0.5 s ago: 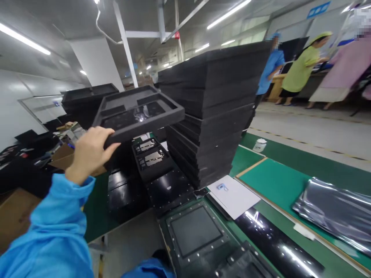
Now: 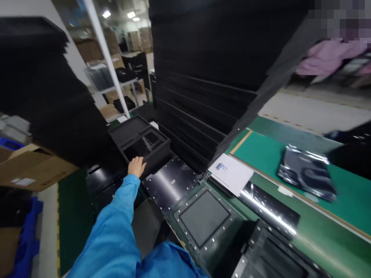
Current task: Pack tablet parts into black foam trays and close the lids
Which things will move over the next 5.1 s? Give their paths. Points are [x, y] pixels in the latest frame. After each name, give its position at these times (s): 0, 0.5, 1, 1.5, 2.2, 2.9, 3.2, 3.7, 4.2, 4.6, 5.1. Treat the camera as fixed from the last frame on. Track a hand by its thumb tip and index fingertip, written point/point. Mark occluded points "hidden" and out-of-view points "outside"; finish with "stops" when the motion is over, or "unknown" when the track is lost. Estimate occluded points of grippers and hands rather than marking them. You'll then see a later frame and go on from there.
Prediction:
glossy black tablet screen: hidden outside [266, 272] [267, 274] [272, 277] outside outside outside hidden hidden hidden
black fixture lid with grey pad: [203, 215] [203, 215] [203, 215] [203, 215] [203, 215] [208, 212] [213, 221] outside outside outside [285, 275]
black fixture base with studs: [278, 259] [278, 259] [278, 259] outside outside outside outside outside outside outside outside
left hand: [146, 161]/[143, 158] [149, 161]/[144, 155] [205, 233]/[205, 216] [243, 277]/[237, 242] outside [210, 228]/[211, 218] [205, 222]/[200, 205] outside outside outside/[224, 277] [169, 178]/[164, 170]

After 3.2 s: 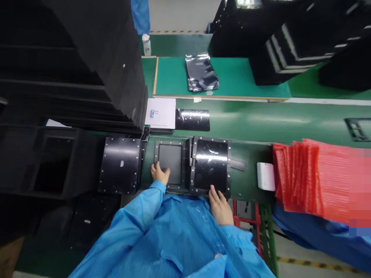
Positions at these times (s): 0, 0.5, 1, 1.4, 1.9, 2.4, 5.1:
black fixture lid with grey pad: [170, 163] [201, 171] [213, 169] [209, 169] [127, 167] stops
black fixture base with studs: [211, 166] [211, 166] [216, 173] [221, 179] [210, 169] [210, 169] hidden
black fixture lid with grey pad: [121, 164] [121, 164] [121, 164] [121, 164] [126, 162] [169, 170] [166, 164]
black fixture base with studs: hidden hidden hidden hidden [131, 168] [171, 176] [213, 169]
left hand: [166, 170]/[157, 161] [235, 202]/[231, 191] [212, 198]/[207, 180] [197, 197]/[191, 189] [115, 170]/[105, 167] [152, 174]/[146, 169] [60, 177]/[64, 168]
right hand: [215, 203]/[205, 189] [226, 174]/[218, 178] [243, 169]/[233, 169] [229, 138]/[221, 139] [174, 163]/[173, 155] [182, 176]/[181, 172] unknown

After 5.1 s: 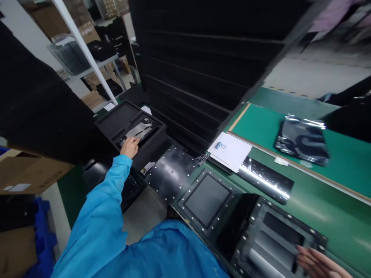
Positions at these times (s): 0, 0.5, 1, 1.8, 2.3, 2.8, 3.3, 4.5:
glossy black tablet screen: hidden hidden outside [280, 253] [287, 249] [302, 264] [295, 268] [298, 262]
black fixture lid with grey pad: [206, 199] [206, 199] [206, 199] [206, 199] [206, 199] [206, 199] [206, 199] [253, 234]
black fixture base with studs: [278, 243] [278, 243] [278, 243] [278, 243] [272, 245] [294, 263] [294, 267] [294, 267]
left hand: [138, 144]/[142, 140] [174, 182]/[169, 179] [205, 235]/[202, 229] [220, 249]/[221, 232] [241, 255]/[233, 222] [271, 205]/[261, 193] outside [251, 243]/[248, 240]

